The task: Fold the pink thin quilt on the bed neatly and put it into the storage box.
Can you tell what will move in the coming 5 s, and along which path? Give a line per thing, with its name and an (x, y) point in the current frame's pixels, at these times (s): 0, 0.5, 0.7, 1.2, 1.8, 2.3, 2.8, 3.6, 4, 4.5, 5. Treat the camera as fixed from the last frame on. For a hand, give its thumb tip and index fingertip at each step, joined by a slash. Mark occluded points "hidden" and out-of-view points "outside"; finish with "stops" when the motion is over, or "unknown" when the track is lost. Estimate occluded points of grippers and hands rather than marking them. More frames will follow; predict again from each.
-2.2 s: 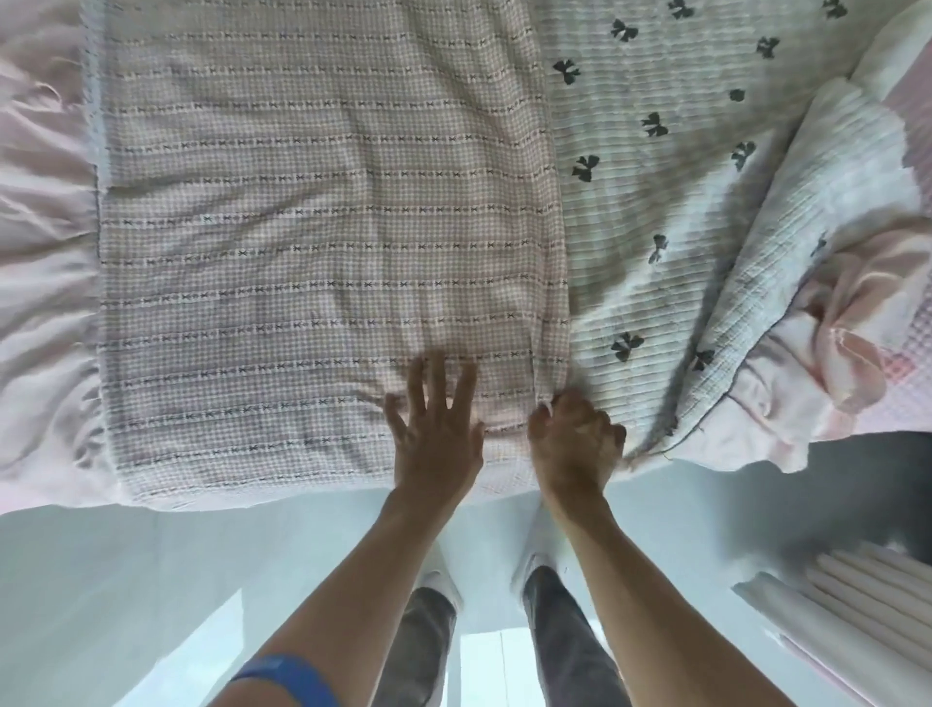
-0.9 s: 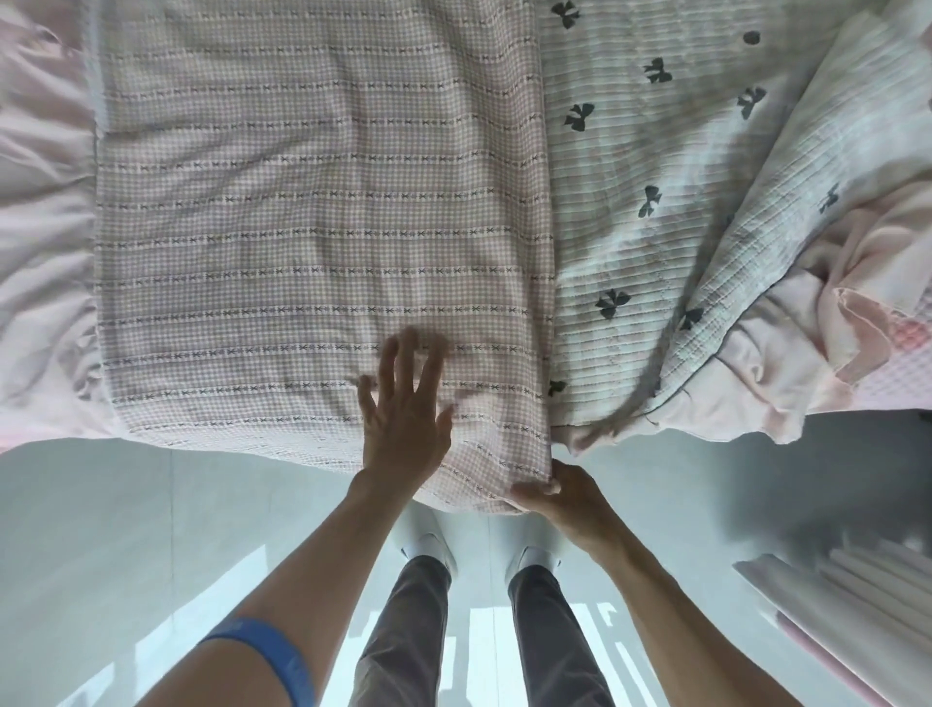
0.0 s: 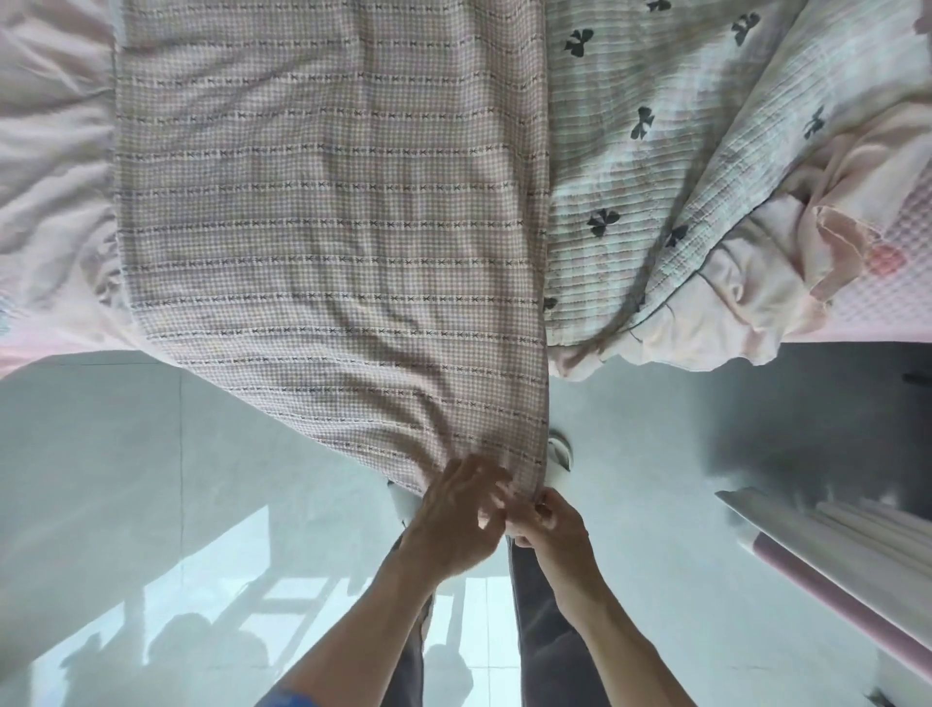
pink checked thin quilt with lace trim: (335, 204) (329, 198) (329, 178) (334, 103) (334, 103) (316, 89) (358, 104) outside stops
left hand: (507, 511)/(510, 480) (476, 553)/(498, 524) (460, 558)/(478, 540) (405, 459)/(415, 446) (161, 326)/(135, 311) (134, 346)/(131, 355) (115, 346)/(115, 352) (339, 272)/(330, 208) (337, 294)/(338, 235) outside unknown
right hand: (501, 509)/(510, 509) (555, 567)/(558, 564) (528, 574)/(514, 541) (524, 518)/(519, 510) (224, 316)/(223, 316) (109, 236)/(157, 241) (87, 237)/(111, 254) (408, 257)/(411, 189) (471, 375)/(482, 330) outside unknown

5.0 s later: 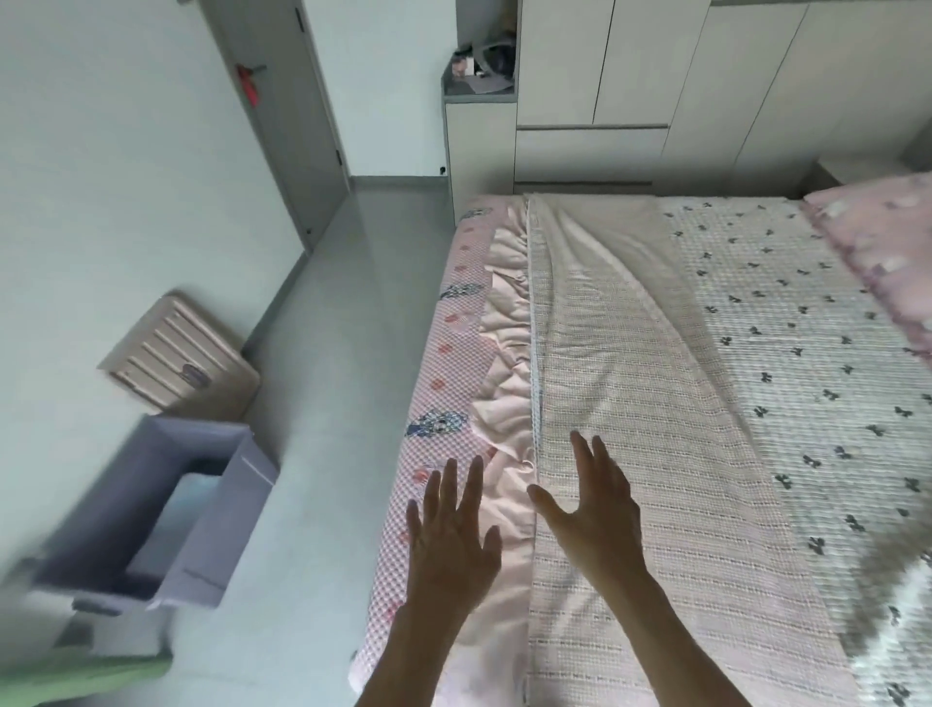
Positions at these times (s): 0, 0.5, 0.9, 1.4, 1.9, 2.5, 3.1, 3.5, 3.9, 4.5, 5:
pink checked thin quilt with lace trim: (633, 372) (633, 372) (633, 372) (633, 372) (633, 372) (633, 372) (611, 335) (608, 320) (606, 313) (610, 342) (606, 337)
left hand: (484, 521)/(465, 455) (263, 422)/(262, 370) (259, 369)/(271, 321) (344, 243)/(355, 197) (427, 196)/(444, 159) (498, 198)/(518, 184) (540, 256)/(553, 258) (544, 238)/(553, 248) (522, 247)/(529, 246) (543, 301)/(542, 305) (534, 306)/(533, 313)
right hand: (521, 481)/(566, 427) (294, 382)/(358, 346) (292, 349)/(349, 325) (367, 227)/(412, 214) (435, 186)/(470, 180) (516, 213)/(535, 214) (541, 281)/(552, 278) (546, 286)/(551, 283) (535, 289)/(537, 286) (544, 367)/(554, 363) (532, 390)/(543, 387)

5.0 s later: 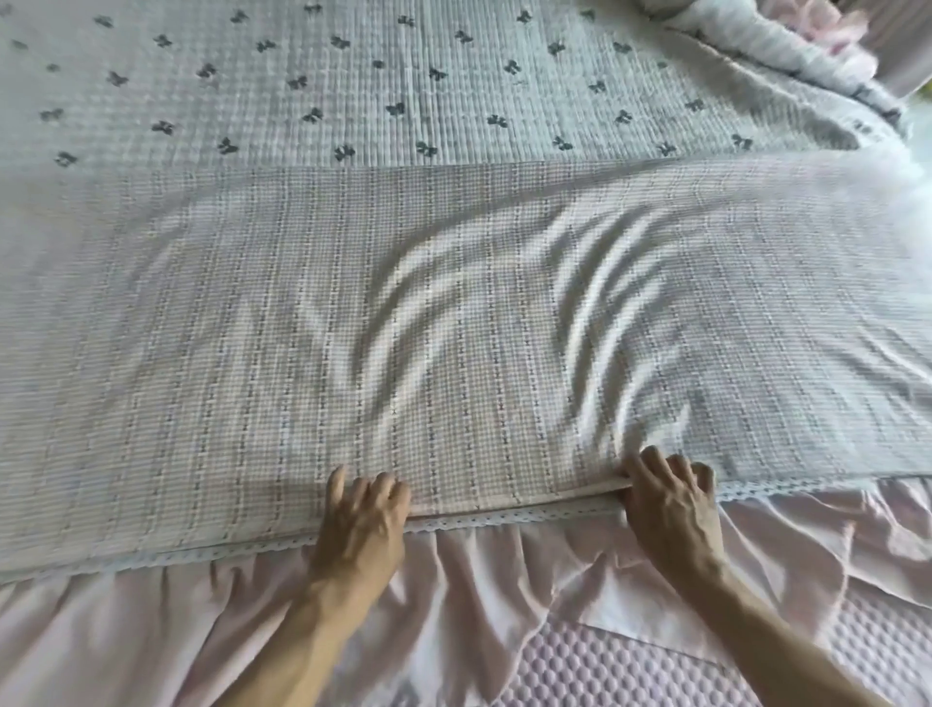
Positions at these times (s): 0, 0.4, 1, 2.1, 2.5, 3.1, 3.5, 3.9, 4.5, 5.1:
pink checked thin quilt with lace trim: (437, 335) (467, 335) (521, 335) (587, 327) (490, 314) stops
left hand: (381, 514)/(399, 515) (473, 517)/(495, 503) (705, 501)/(726, 485) outside outside outside/(926, 354) outside unknown
right hand: (635, 495)/(635, 470) (689, 497)/(679, 483) (887, 468)/(871, 447) outside outside outside outside unknown

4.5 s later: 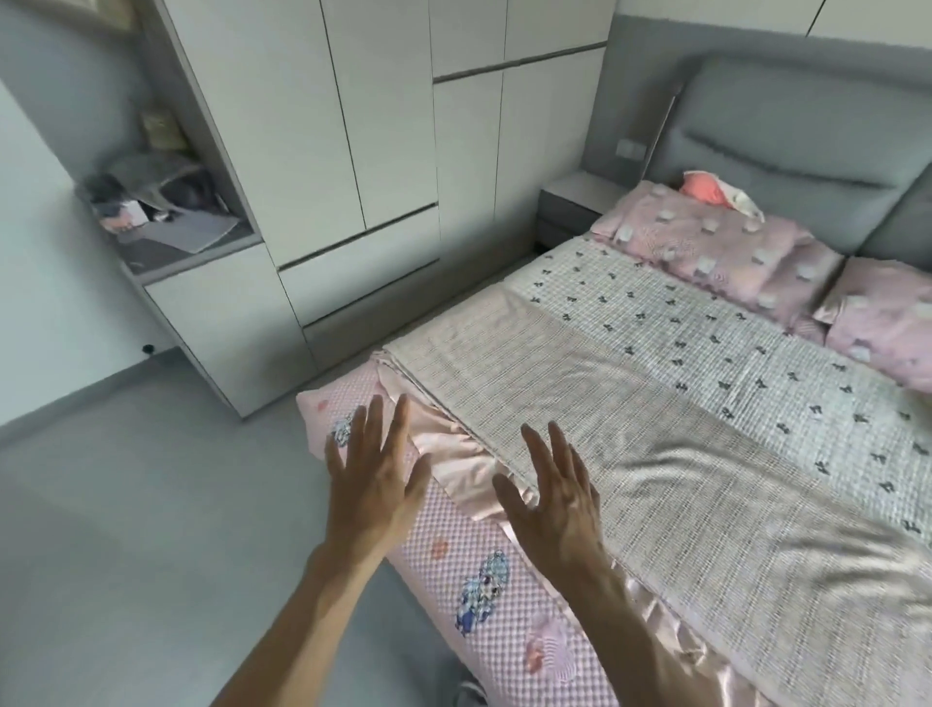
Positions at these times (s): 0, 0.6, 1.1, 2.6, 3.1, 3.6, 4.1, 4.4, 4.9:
pink checked thin quilt with lace trim: (670, 488) (670, 488) (670, 488) (670, 488) (670, 488) (670, 488) (670, 488) (670, 488) (488, 343)
left hand: (428, 457)/(403, 405) (324, 299)/(321, 279) (298, 248)/(312, 238) (447, 274)/(468, 278) (433, 299)/(445, 315) (443, 305)/(449, 318) (467, 282)/(472, 294) (476, 286)/(479, 291) (463, 299)/(473, 305)
right hand: (503, 475)/(527, 423) (360, 307)/(401, 291) (322, 266)/(367, 269) (445, 282)/(459, 298) (411, 314)/(409, 332) (423, 329)/(413, 350) (442, 306)/(429, 318) (441, 288)/(447, 297) (437, 285)/(444, 293)

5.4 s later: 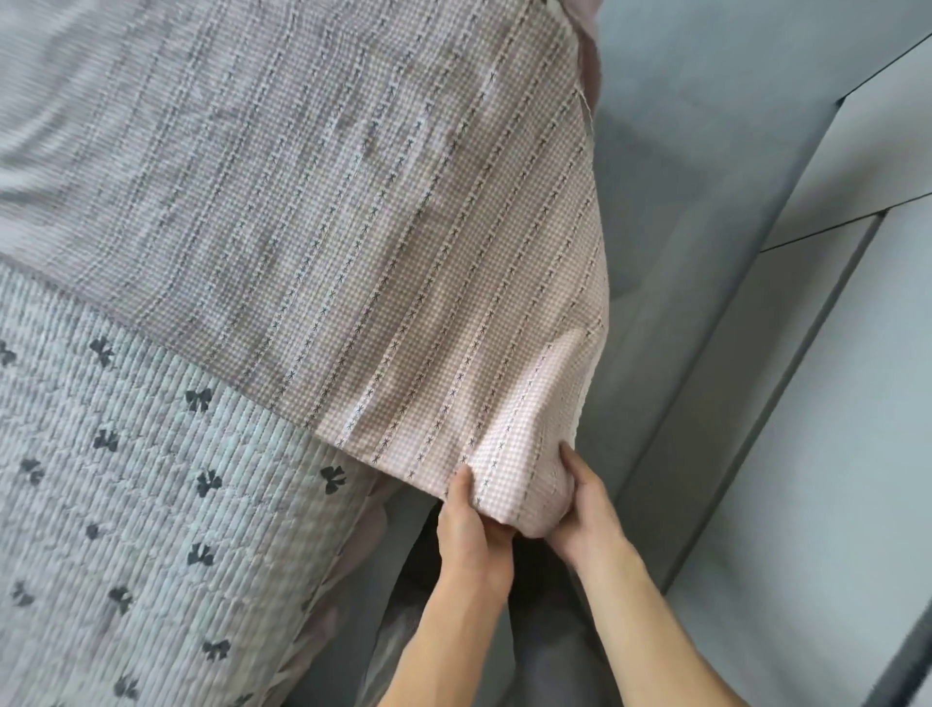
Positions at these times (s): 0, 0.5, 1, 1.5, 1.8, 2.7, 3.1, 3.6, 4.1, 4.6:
pink checked thin quilt with lace trim: (320, 204) (180, 56) outside outside (96, 40) (116, 65) (118, 68) (115, 3) outside (121, 27)
left hand: (472, 464)/(489, 453) (538, 460)/(551, 445) (272, 347)/(303, 346) (133, 294)/(162, 285) (233, 233)/(198, 226) (290, 190)/(256, 95) (276, 179)/(248, 92) (430, 30)/outside (417, 36)/(423, 24) (249, 125)/(220, 129)
right hand: (554, 440)/(525, 458) (596, 397)/(581, 402) (547, 118)/(619, 94) (292, 52)/outside (420, 60)/(400, 19) outside outside outside outside outside

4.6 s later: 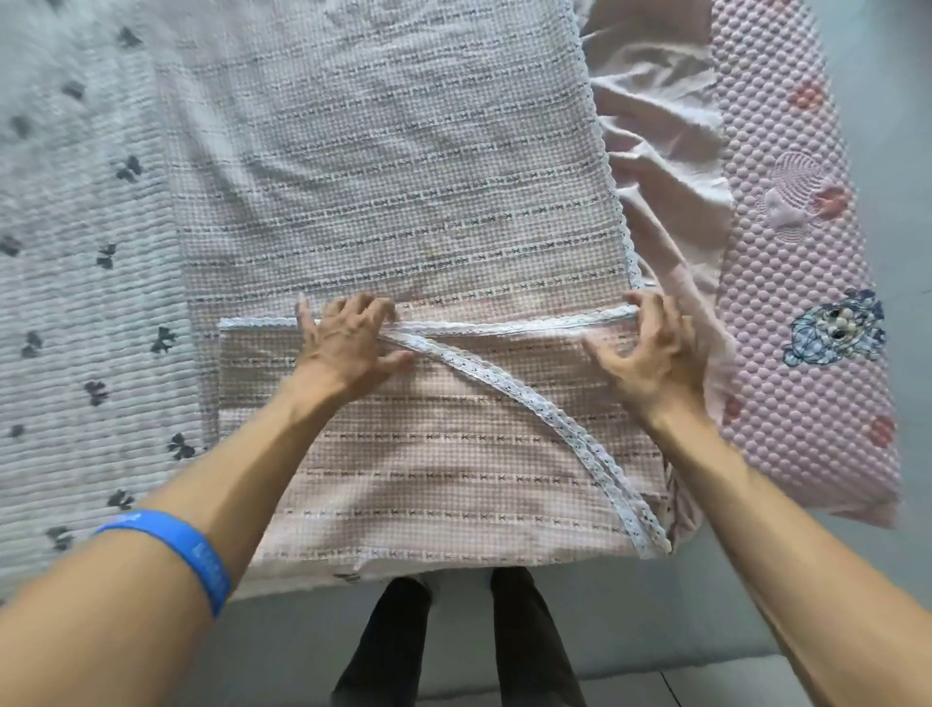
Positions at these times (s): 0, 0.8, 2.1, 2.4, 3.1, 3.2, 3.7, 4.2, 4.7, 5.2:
pink checked thin quilt with lace trim: (400, 233) (387, 228) (392, 274) (379, 251) (394, 246) (399, 259) (399, 259) (421, 281) (378, 213) (236, 131)
left hand: (410, 352)/(394, 321) (205, 361)/(194, 365) (334, 582)/(353, 521) (321, 420)/(333, 395) (278, 341)/(299, 329) (296, 354)/(310, 323) (392, 433)/(377, 377) (290, 581)/(296, 495) (200, 570)/(221, 473) outside
right hand: (588, 329)/(629, 294) (507, 317)/(509, 320) (596, 526)/(575, 512) (529, 376)/(539, 352) (611, 303)/(616, 290) (608, 318)/(630, 293) (560, 464)/(559, 401) (562, 522)/(545, 483) (633, 498)/(586, 408) outside/(725, 556)

